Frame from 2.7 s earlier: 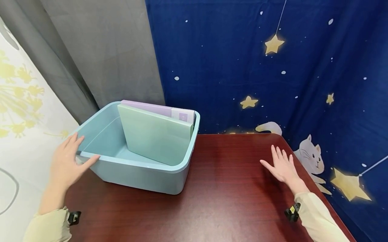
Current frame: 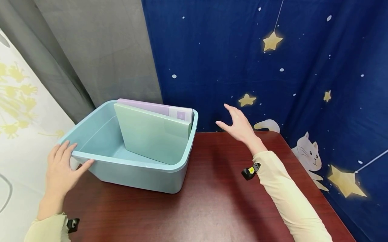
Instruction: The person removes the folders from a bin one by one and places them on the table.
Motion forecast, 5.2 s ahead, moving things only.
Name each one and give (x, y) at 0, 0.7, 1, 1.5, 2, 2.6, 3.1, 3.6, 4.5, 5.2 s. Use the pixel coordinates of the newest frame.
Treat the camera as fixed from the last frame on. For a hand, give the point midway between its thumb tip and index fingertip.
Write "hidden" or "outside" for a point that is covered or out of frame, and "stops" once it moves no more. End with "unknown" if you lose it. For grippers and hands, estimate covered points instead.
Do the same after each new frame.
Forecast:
mint green folder: (152, 134) (152, 134) (152, 134) (152, 134) (152, 134) (152, 134) (152, 134) (152, 134) (148, 132) (143, 111)
right hand: (217, 113) (202, 109) (194, 106) (176, 106) (168, 108) (164, 111) (160, 115) (163, 119) (166, 118) (170, 107)

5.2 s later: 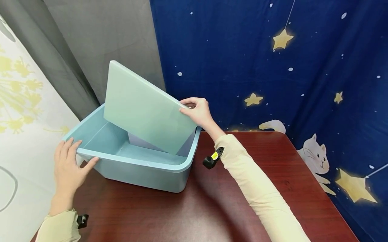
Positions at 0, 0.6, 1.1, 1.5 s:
mint green folder: (149, 110) (149, 92) (157, 77) (170, 66)
right hand: (176, 106) (188, 101) (201, 98) (214, 94)

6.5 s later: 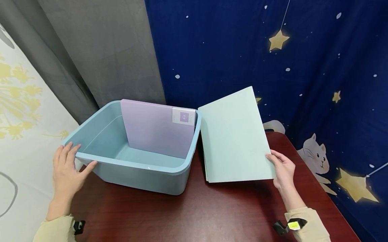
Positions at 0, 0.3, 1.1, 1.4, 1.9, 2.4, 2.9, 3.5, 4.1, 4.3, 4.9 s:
mint green folder: (233, 139) (231, 143) (224, 150) (223, 153) (222, 156) (221, 160) stops
right hand: (265, 152) (261, 155) (250, 156) (248, 157) (247, 159) (246, 164) (246, 167) (246, 167) (246, 158) (245, 153) (239, 139)

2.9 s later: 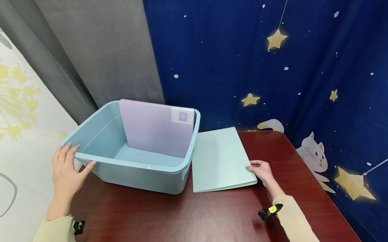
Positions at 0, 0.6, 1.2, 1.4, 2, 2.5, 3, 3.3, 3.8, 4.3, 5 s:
right hand: (245, 166) (245, 166) (245, 157) (244, 152) (237, 138) (226, 123) (213, 111) (207, 107) (195, 102) (180, 102) (175, 105)

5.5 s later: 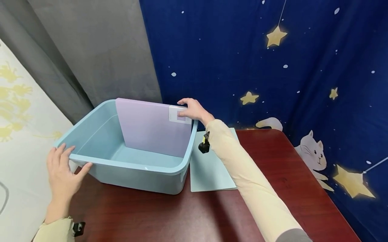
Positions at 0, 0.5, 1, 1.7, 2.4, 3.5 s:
lavender folder with white label: (155, 128) (154, 129) (153, 130) (151, 127) (147, 105) (150, 73)
right hand: (174, 109) (171, 112) (170, 114) (171, 111) (181, 100) (203, 92)

